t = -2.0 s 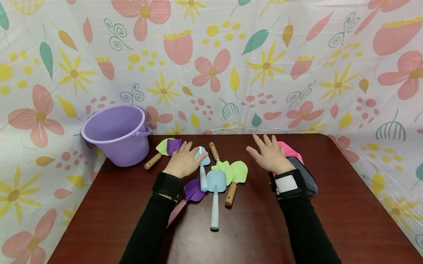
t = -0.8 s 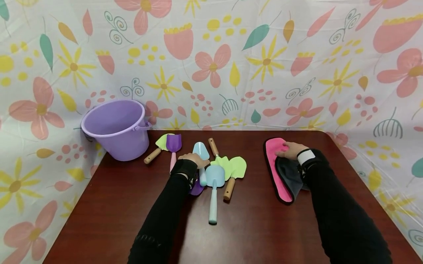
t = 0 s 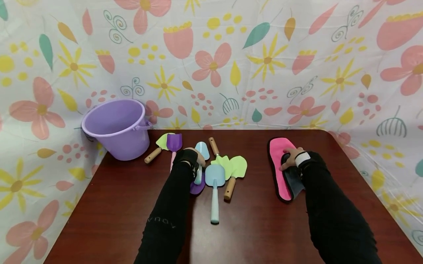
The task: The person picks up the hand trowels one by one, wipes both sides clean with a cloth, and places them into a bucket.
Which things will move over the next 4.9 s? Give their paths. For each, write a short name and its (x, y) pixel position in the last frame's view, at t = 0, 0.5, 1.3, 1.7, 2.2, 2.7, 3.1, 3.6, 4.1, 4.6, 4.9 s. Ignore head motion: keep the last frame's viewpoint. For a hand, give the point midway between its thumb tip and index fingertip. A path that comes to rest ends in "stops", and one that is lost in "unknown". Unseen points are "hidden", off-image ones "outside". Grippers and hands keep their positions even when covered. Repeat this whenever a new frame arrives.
light blue pointed trowel: (201, 160) (198, 155) (192, 153) (187, 153) (179, 143) (187, 139) (207, 135) (206, 137) (205, 139) (204, 141) (205, 142)
pink and gray cloth: (285, 169) (286, 170) (279, 161) (270, 153) (249, 136) (226, 107) hidden (224, 87) (205, 113) (212, 113) (218, 113)
left hand: (209, 165) (208, 159) (198, 161) (192, 160) (182, 153) (190, 149) (209, 146) (217, 145) (214, 143) (216, 143) (220, 143)
right hand: (289, 160) (294, 160) (286, 149) (285, 145) (273, 133) (265, 122) (261, 116) (245, 116) (227, 125) (230, 125) (236, 123)

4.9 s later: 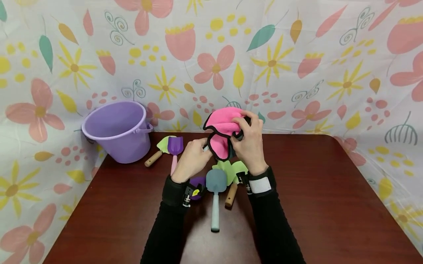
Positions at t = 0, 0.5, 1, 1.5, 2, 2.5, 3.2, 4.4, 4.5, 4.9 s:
light blue pointed trowel: (207, 147) (211, 147) (222, 140) (220, 136) (212, 143) (206, 143) (213, 141) (225, 129) (225, 129) hidden
pink and gray cloth: (225, 131) (234, 131) (254, 129) (264, 121) (230, 124) (216, 125) (230, 125) (243, 134) (241, 134) hidden
right hand: (240, 128) (251, 125) (274, 122) (287, 120) (247, 126) (225, 135) (240, 126) (250, 126) (247, 126) unknown

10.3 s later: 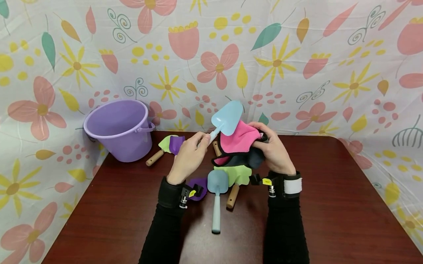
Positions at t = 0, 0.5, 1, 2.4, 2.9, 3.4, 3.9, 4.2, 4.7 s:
light blue pointed trowel: (219, 128) (232, 134) (237, 140) (231, 138) (229, 134) (227, 132) (226, 132) (225, 131) (228, 135)
pink and gray cloth: (239, 144) (231, 148) (237, 147) (253, 140) (249, 144) (243, 145) (239, 147) stops
left hand: (217, 139) (227, 147) (231, 152) (227, 147) (226, 144) (224, 144) (224, 143) (223, 142) (226, 146)
right hand: (253, 132) (242, 136) (251, 137) (267, 127) (262, 129) (258, 131) (254, 133) stops

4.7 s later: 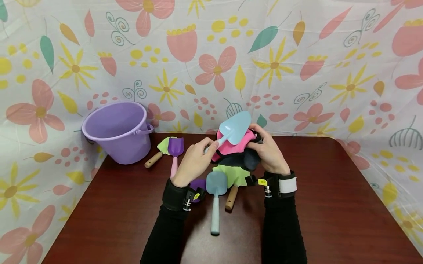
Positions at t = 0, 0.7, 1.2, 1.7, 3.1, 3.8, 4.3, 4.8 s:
light blue pointed trowel: (226, 136) (225, 143) (220, 143) (183, 133) (116, 128) hidden hidden hidden
pink and gray cloth: (237, 149) (251, 143) (262, 141) (279, 150) (299, 167) (295, 174) (285, 171) (286, 171)
left hand: (225, 148) (224, 150) (217, 150) (181, 140) (113, 132) unknown
right hand: (250, 136) (264, 132) (276, 130) (290, 137) (307, 153) (304, 161) (296, 161) (295, 157)

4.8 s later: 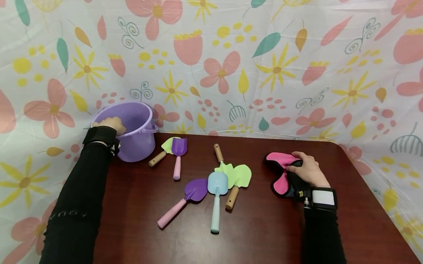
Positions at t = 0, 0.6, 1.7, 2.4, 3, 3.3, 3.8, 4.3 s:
pink and gray cloth: (286, 174) (285, 174) (284, 174) (281, 175) (278, 187) (278, 187) (279, 164) (261, 147)
purple square trowel with pink handle: (178, 156) (178, 156) (178, 156) (180, 157) (181, 157) (183, 150) (200, 146) (217, 141)
left hand: (130, 130) (153, 119) (185, 163) (185, 165) (186, 160) (187, 157) (204, 153) (221, 145)
right hand: (296, 160) (297, 157) (297, 156) (290, 161) (290, 175) (289, 174) (292, 153) (279, 135)

